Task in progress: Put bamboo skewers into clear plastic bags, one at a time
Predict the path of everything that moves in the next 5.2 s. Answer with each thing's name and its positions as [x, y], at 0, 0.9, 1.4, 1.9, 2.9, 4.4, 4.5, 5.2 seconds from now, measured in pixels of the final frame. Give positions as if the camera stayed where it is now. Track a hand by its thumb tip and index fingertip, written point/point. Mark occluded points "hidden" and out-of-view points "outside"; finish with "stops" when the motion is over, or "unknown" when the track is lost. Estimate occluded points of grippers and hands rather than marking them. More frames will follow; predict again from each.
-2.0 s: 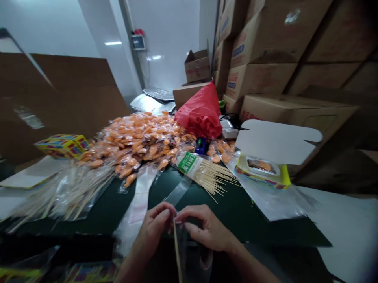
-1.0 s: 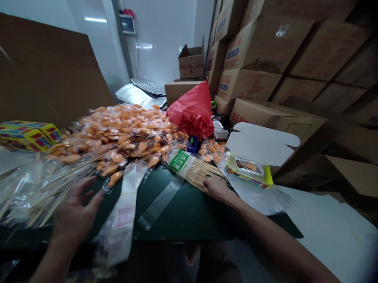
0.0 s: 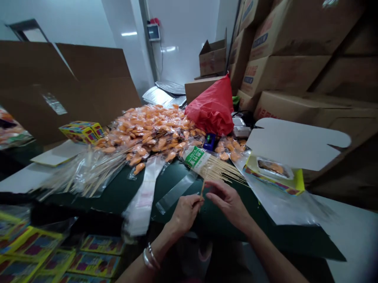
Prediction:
narrow clear plastic bag: [176, 193] [176, 193] [176, 193] [176, 193] [170, 202] [159, 202] [161, 201] [169, 198]
small bunch of bamboo skewers: [201, 195] [203, 204] [198, 204] [182, 219] hidden [177, 231] [180, 244] [191, 252]
left hand: [201, 201]/[206, 208] [195, 216]/[198, 218] [164, 232]/[170, 219] [157, 238]/[161, 217] [167, 237]/[172, 232] [173, 231]/[175, 235] [170, 232]/[172, 238] [166, 234]/[166, 240]
right hand: [207, 194]/[203, 187] [200, 197]/[197, 197] [197, 208]/[194, 215] [188, 222]/[177, 219] unknown

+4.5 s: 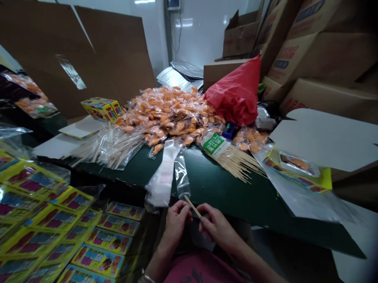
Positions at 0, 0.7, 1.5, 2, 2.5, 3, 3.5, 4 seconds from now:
narrow clear plastic bag: [182, 178] [190, 176] [186, 179] [190, 206] [189, 207] [186, 209] [220, 230] [212, 206]
small bunch of bamboo skewers: [200, 216] [212, 224] [210, 231] [200, 235] [196, 229] [185, 216] [219, 232] [210, 214]
left hand: [191, 205]/[192, 211] [187, 206]/[187, 211] [188, 208]/[188, 215] [188, 238]/[190, 245] unknown
right hand: [200, 217]/[194, 211] [202, 211]/[199, 211] [200, 218]/[195, 217] [202, 241]/[196, 233] [211, 238]/[196, 185] [188, 216]/[176, 181] [203, 215]/[195, 206] [202, 197]/[201, 192]

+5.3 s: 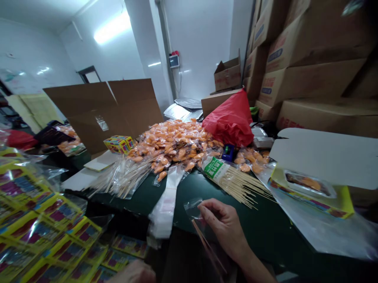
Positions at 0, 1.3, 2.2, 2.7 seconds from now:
narrow clear plastic bag: [207, 239] [202, 224] [205, 229] [197, 230]
small bunch of bamboo skewers: [208, 248] [202, 229] [205, 235] [195, 240]
right hand: [201, 206]/[198, 213] [202, 206]/[199, 211] [208, 203]/[205, 206] [202, 204]/[200, 208]

